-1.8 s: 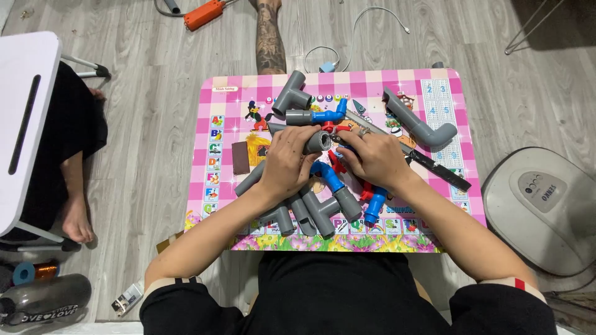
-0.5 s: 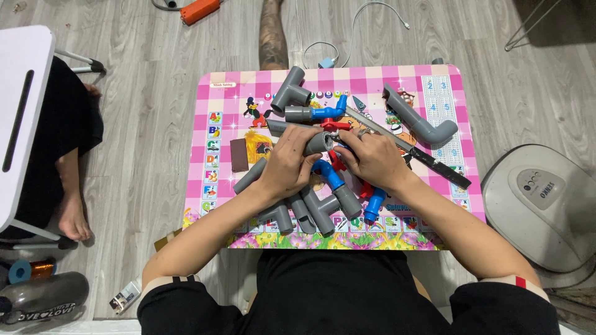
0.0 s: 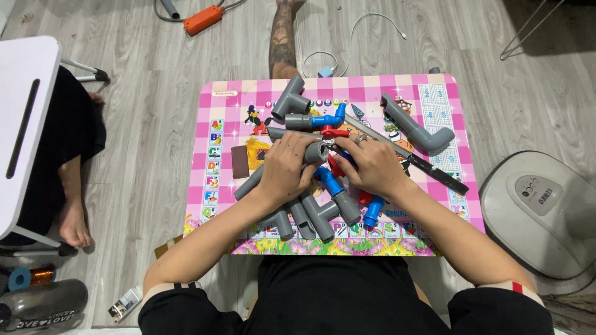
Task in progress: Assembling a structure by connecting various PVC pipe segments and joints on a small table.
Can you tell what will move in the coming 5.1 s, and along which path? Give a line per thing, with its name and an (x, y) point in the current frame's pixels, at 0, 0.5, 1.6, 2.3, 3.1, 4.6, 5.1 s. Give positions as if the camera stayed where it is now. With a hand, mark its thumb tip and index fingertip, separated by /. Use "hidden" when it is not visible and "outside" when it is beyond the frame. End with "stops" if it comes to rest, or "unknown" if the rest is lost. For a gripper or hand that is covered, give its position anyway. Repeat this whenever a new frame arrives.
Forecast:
gray threaded PVC fitting: (314, 153) (311, 151) (307, 160) (313, 153) (303, 161) (313, 160) (316, 160)
left hand: (322, 158)/(317, 138) (324, 158)/(315, 141) (318, 168)/(314, 156) (324, 160)/(320, 139) (317, 169)/(309, 167) (326, 169)/(317, 150) (321, 164)/(319, 143)

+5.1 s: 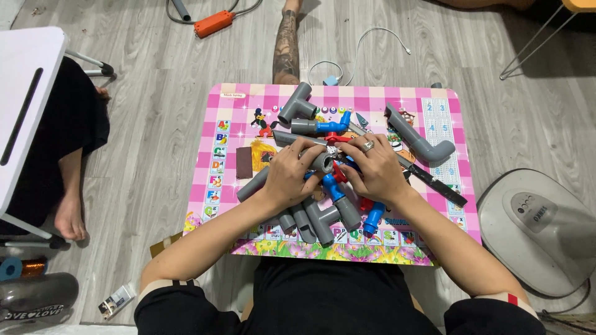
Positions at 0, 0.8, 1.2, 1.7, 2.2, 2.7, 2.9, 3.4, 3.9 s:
blue-handled cutting pliers: (348, 162) (345, 163) (345, 161) (343, 168) (346, 178) (344, 186) (344, 185) (346, 170) (349, 164)
right hand: (337, 166)/(336, 144) (338, 168)/(338, 151) (338, 163)/(339, 146) (342, 164)/(330, 167) (347, 163)/(338, 186) (345, 161)/(336, 195) (346, 158)/(336, 189) (340, 166)/(333, 158) (340, 167)/(336, 152)

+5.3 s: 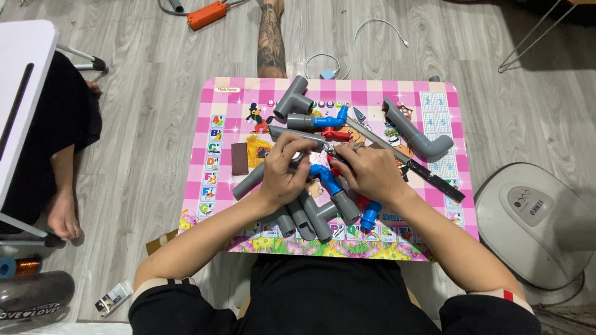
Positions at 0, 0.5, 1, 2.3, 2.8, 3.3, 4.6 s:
left hand: (309, 156)/(317, 143) (323, 153)/(324, 144) (323, 155)/(305, 120) (320, 152)/(325, 141) (319, 153)/(323, 147) (314, 152)/(316, 148) (313, 151)/(314, 139)
right hand: (336, 160)/(338, 152) (332, 166)/(334, 154) (329, 168)/(330, 155) (337, 153)/(341, 141) (342, 159)/(340, 137) (335, 158)/(339, 129) (334, 161)/(326, 144)

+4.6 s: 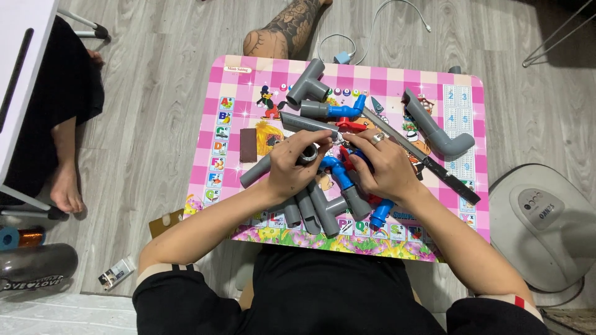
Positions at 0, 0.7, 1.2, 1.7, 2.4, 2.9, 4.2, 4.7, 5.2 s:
left hand: (330, 143)/(334, 130) (330, 143)/(332, 129) (330, 142)/(331, 128) (331, 141)/(333, 127) (335, 142)/(338, 131) (338, 141)/(341, 134) (336, 139)/(340, 136) (333, 137)/(335, 134) (327, 144)/(331, 142)
right hand: (351, 155)/(344, 136) (351, 158)/(348, 148) (349, 153)/(348, 136) (350, 152)/(350, 135) (351, 152)/(353, 133) (349, 154)/(348, 132) (348, 154)/(347, 133) (347, 152)/(348, 131) (350, 149)/(350, 127)

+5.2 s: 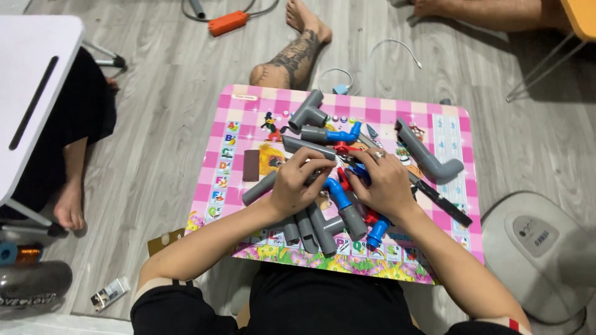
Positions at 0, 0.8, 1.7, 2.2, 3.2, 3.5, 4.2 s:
gray threaded PVC fitting: (312, 173) hidden (301, 169) (305, 166) stops
left hand: (329, 166)/(333, 164) (321, 166)/(323, 166) (319, 157)/(322, 152) (326, 156)/(328, 146) stops

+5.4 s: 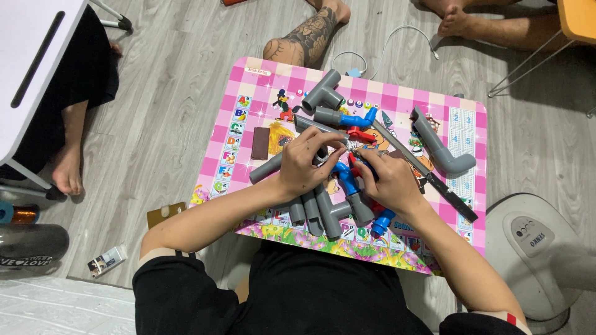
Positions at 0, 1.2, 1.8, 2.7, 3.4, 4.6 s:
left hand: (341, 146)/(344, 135) (342, 151)/(346, 139) (340, 152)/(343, 141) (341, 148)/(346, 137) (340, 149)/(347, 138) (350, 147)/(354, 147)

